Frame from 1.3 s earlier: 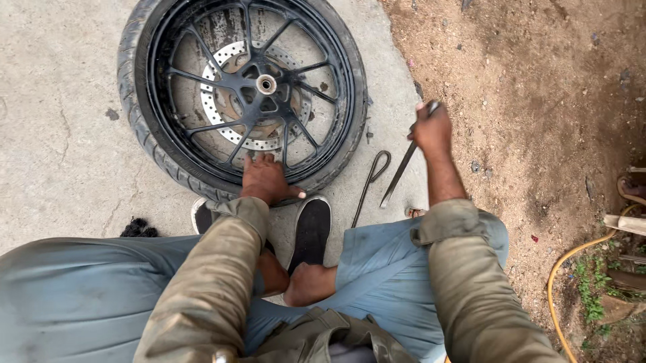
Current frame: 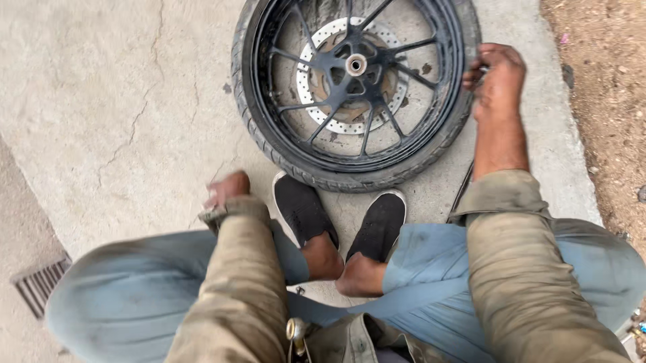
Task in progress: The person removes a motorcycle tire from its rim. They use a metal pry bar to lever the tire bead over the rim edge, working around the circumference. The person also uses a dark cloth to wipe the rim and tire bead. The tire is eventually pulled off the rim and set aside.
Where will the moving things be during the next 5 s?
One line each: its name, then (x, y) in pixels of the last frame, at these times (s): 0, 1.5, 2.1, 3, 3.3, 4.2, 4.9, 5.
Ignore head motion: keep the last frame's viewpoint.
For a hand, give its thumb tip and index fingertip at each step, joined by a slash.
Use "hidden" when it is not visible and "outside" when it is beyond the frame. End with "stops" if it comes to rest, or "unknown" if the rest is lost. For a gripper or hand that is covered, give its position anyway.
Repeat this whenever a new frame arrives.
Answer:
motorcycle wheel with tire and brake disc: (355, 73) (355, 73) (361, 62) (377, 52) (448, 1) outside outside outside
flat metal pry bar: (468, 176) (600, 317) stops
black cloth rag: hidden (423, 280) (583, 200) stops
left hand: (239, 175)/(229, 171) (382, 218)/(364, 219) (364, 138)/(346, 133) (409, 127)/(399, 123) outside/(422, 22) outside outside outside
right hand: (487, 54)/(483, 51) (421, 228)/(428, 220) (496, 117)/(503, 130) (478, 150)/(480, 153) (501, 103)/(501, 100) unknown

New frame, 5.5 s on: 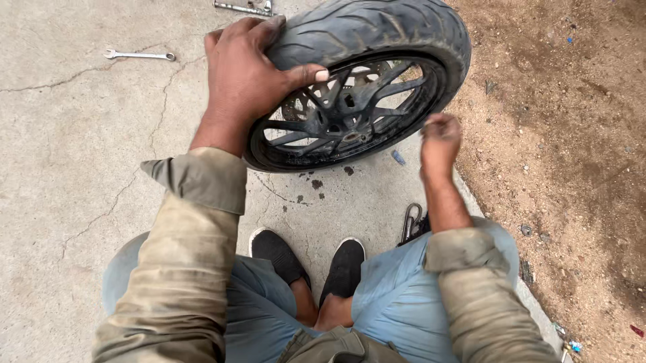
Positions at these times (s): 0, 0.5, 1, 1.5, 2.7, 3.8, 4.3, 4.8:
motorcycle wheel with tire and brake disc: (351, 89) (373, 69) (367, 96) (360, 124) (314, 116) (329, 128) (323, 129) (318, 129)
left hand: (318, 87)/(264, 21) (347, 98)/(300, 41) (341, 166)/(289, 114) (355, 156)/(299, 121) (328, 149)/(271, 121) (323, 170)/(266, 126) (320, 166)/(263, 130) (317, 167)/(261, 133)
right hand: (428, 126)/(429, 117) (360, 111)/(358, 90) (346, 140)/(339, 136) (375, 150)/(375, 147) (321, 207)/(325, 204) (323, 196)/(323, 202) stops

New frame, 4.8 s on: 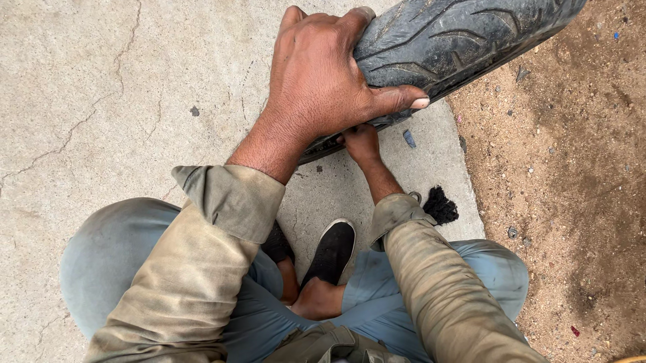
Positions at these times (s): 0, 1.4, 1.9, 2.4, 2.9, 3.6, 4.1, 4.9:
motorcycle wheel with tire and brake disc: (436, 58) (434, 43) (434, 34) (458, 42) (495, 41) (552, 32) (528, 6) (543, 35)
small metal valve tool: hidden hidden (349, 136) (417, 163) (452, 172) (517, 163) (489, 165) (565, 224)
left hand: (420, 110)/(366, 24) (421, 104)/(366, 26) (422, 92)/(365, 11) (432, 89)/outside (466, 85)/outside (556, 66)/outside (502, 14)/outside (608, 73)/outside
right hand: (341, 124)/(342, 132) (335, 132)/(339, 126) (355, 133)/(356, 135) (422, 150)/(421, 149) (464, 153)/(471, 141) (555, 132)/(537, 127) (498, 142)/(501, 134) (592, 208)/(598, 205)

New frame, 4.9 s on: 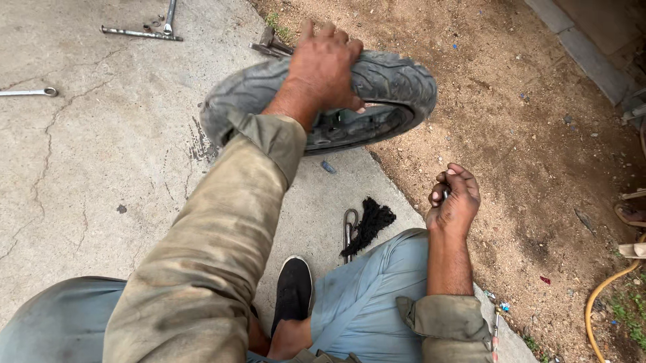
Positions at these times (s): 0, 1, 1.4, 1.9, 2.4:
motorcycle wheel with tire and brake disc: (321, 106) (232, 175) (231, 167) (224, 158) (229, 163)
small metal valve tool: (445, 193) (362, 184) (353, 199) (350, 183) (369, 168)
left hand: (355, 109)/(349, 46) (160, 216)/(169, 219) (159, 209)/(170, 212) (150, 196)/(147, 213) (157, 150)/(138, 167)
right hand: (448, 172)/(451, 167) (351, 166)/(349, 159) (336, 181)/(330, 174) (346, 169)/(339, 166) (358, 154)/(350, 148)

